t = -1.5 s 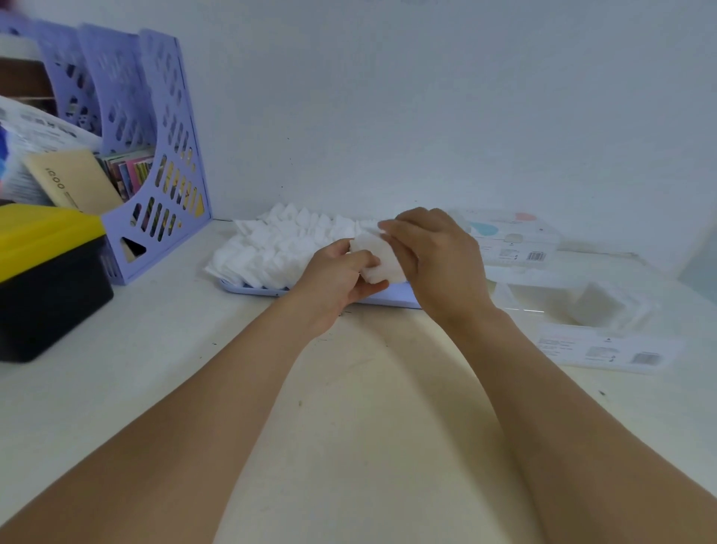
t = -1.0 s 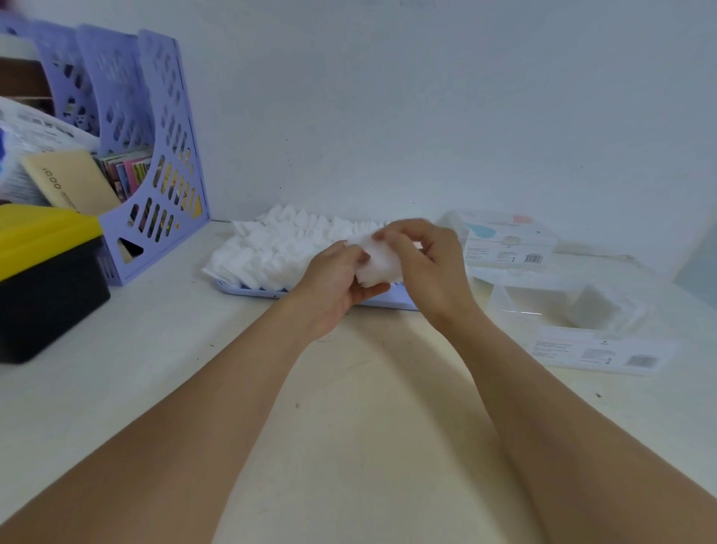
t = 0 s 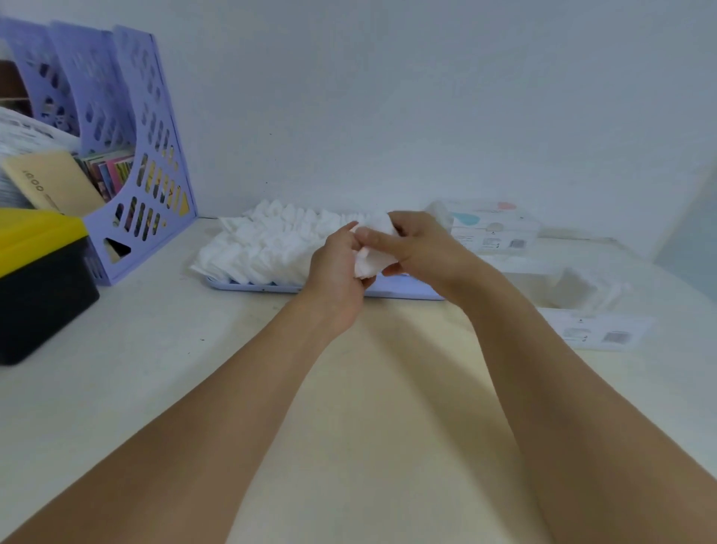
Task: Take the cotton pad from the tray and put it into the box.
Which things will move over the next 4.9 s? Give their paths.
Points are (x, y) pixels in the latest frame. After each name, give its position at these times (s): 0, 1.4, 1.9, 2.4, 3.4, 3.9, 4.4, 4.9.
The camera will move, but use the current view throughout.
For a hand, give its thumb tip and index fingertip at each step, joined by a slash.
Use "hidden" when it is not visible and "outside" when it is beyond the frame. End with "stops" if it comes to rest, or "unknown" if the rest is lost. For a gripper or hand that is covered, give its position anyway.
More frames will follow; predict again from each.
stack of white cotton pads: (373, 254) (544, 258) hidden hidden hidden hidden hidden hidden
stack of white cotton pads: hidden (311, 266) (311, 266) (311, 266) (311, 266) (316, 257) (323, 258) (331, 241)
left hand: (360, 241)/(371, 227) (575, 285)/(540, 219) (567, 313)/(499, 317) (569, 314)/(492, 314) (256, 262)/(281, 244) (290, 267)/(291, 230) (287, 270)/(303, 240) (300, 259)/(289, 241)
right hand: (361, 233)/(365, 245) (522, 256)/(525, 263) (539, 298)/(575, 276) (516, 299)/(545, 240) (316, 273)/(342, 265) (301, 272)/(330, 272) (297, 267)/(337, 277) (331, 246)/(349, 262)

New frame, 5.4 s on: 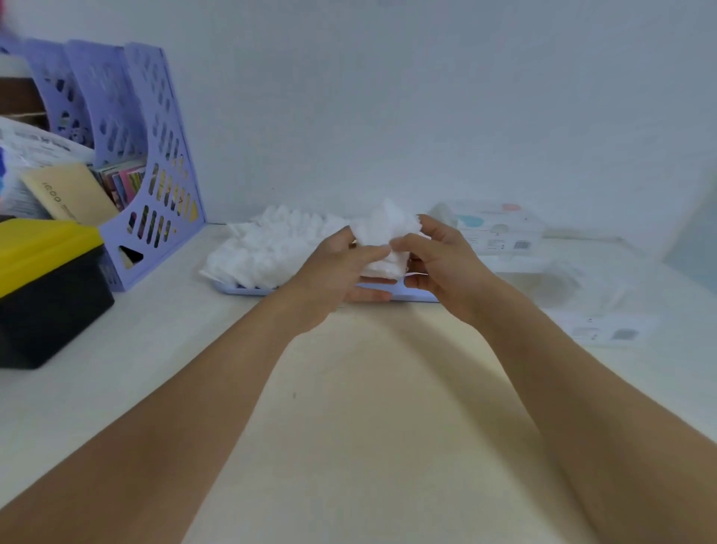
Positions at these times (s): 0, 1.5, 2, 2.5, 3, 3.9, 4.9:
stack of white cotton pads: (383, 239) (408, 267) (403, 263) (408, 268) (409, 271) (409, 272) (414, 278)
left hand: (385, 244)/(389, 239) (402, 247)/(414, 252) (399, 248)/(416, 250) (399, 256)/(419, 259) (402, 253)/(424, 262) (404, 259)/(421, 267) (415, 262)/(431, 271)
right hand: (392, 247)/(385, 232) (419, 269)/(411, 239) (415, 254)/(413, 235) (415, 257)/(413, 243) (420, 251)/(425, 243) (426, 256)/(431, 253) (422, 266)/(416, 249)

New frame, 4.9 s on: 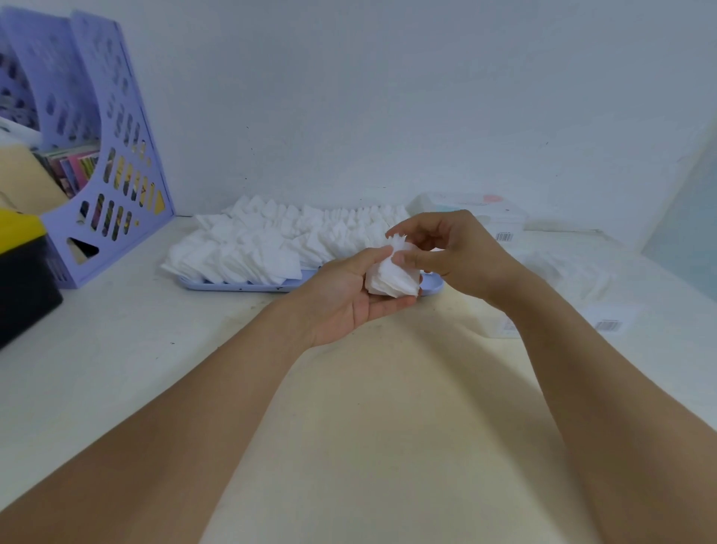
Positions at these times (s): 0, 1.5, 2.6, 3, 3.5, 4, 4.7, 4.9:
stack of white cotton pads: (393, 271) (388, 255) (405, 246) (535, 249) (518, 290) (511, 284) (503, 275) (500, 272)
left hand: (391, 253)/(408, 262) (387, 250)/(403, 252) (408, 259)/(385, 218) (503, 290)/(491, 245) (519, 305)/(489, 311) (502, 297)/(468, 305) (383, 229)/(379, 234) (229, 246)/(224, 217)
right hand: (399, 258)/(392, 239) (404, 188)/(407, 183) (409, 260)/(414, 260) (526, 240)/(567, 249) (503, 279)/(539, 263) (491, 288)/(529, 256) (412, 222)/(415, 219) (307, 273)/(314, 250)

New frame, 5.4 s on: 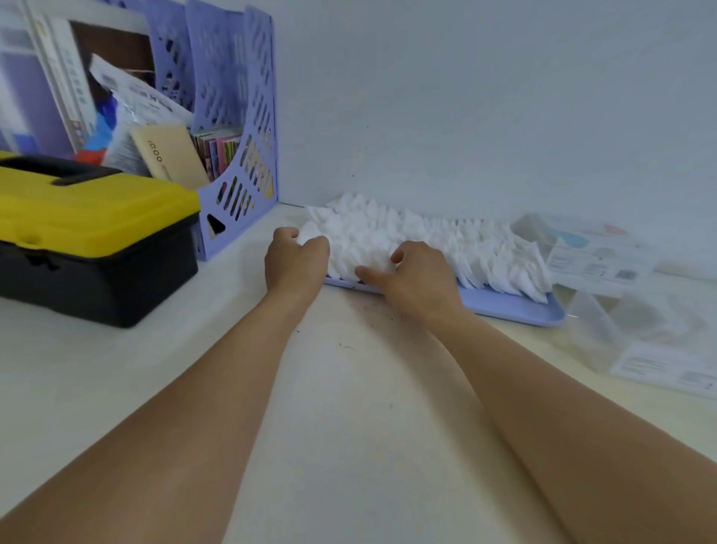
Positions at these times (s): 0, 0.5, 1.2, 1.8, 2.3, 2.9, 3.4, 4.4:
stack of white cotton pads: (361, 258) (357, 254) (408, 237) (533, 270) (536, 270) (536, 275) (535, 275) (533, 267)
left hand: (318, 244)/(297, 228) (333, 256)/(295, 229) (361, 221)/(320, 190) (573, 267)/(553, 252) (554, 290)/(549, 253) (534, 282)/(543, 263) (534, 281)/(546, 258) (527, 256)/(531, 241)
right hand: (359, 266)/(395, 267) (371, 260)/(397, 274) (409, 244)/(416, 254) (567, 249)/(564, 271) (574, 252)/(567, 246) (571, 266)/(563, 257) (558, 273)/(544, 244) (578, 271)/(572, 245)

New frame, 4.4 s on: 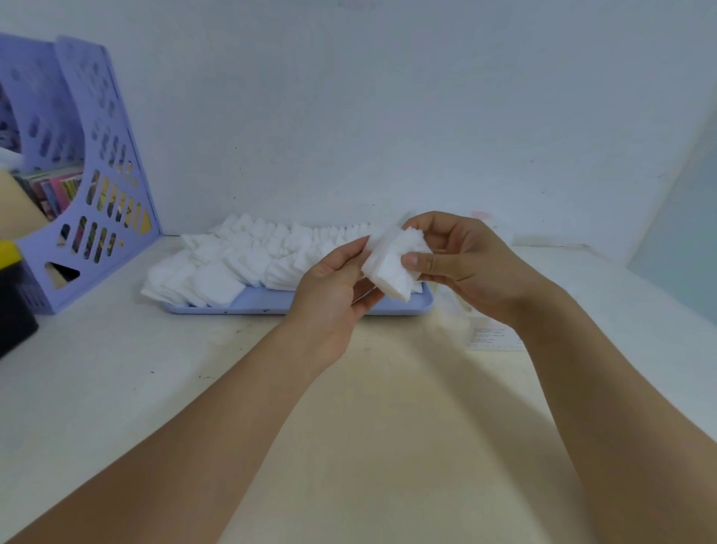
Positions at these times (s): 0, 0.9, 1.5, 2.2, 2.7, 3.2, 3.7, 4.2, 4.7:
stack of white cotton pads: (393, 261) (383, 272) (496, 234) hidden hidden hidden hidden hidden hidden
stack of white cotton pads: (194, 283) (194, 283) (194, 283) (194, 283) (194, 283) (194, 283) (194, 283) (187, 265) (390, 245)
left hand: (371, 253)/(376, 239) (385, 269)/(397, 265) (419, 279)/(403, 231) (450, 333)/(471, 308) (451, 333)/(472, 307) (357, 230)/(354, 219) (156, 261)/(142, 272) (209, 277)/(189, 264) (392, 243)/(388, 231)
right hand: (407, 260)/(401, 238) (353, 266)/(375, 210) (478, 227)/(490, 241) (454, 283)/(483, 265) (461, 277)/(472, 301) (427, 216)/(412, 236) (202, 306)/(225, 293) (201, 305)/(204, 282) (407, 250)/(411, 231)

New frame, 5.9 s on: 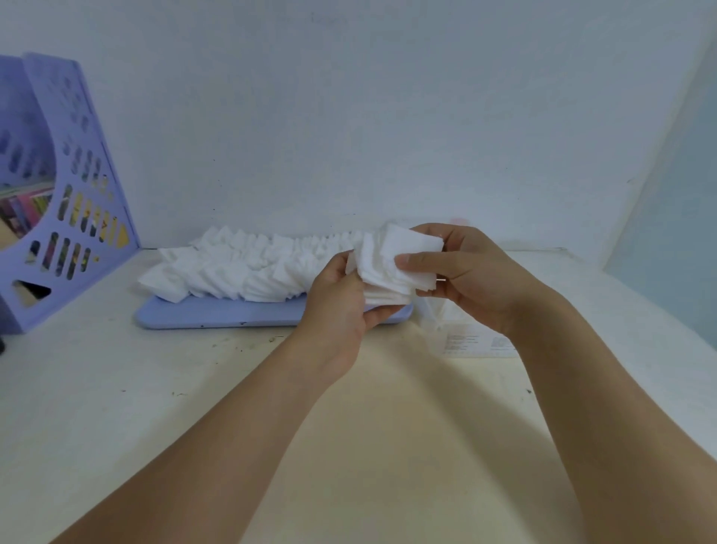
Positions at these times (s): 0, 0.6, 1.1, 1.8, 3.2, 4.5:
stack of white cotton pads: (392, 264) (391, 273) (380, 267) (376, 281) (381, 299) (459, 245)
left hand: (377, 266)/(381, 253) (368, 277)/(378, 258) (375, 270)/(372, 246) (377, 270)/(404, 261) (371, 304)/(393, 293) (443, 327)/(421, 289)
right hand: (401, 261)/(394, 250) (396, 266)/(386, 258) (387, 258)/(392, 242) (342, 270)/(349, 220) (392, 327)/(350, 264) (446, 228)/(446, 249)

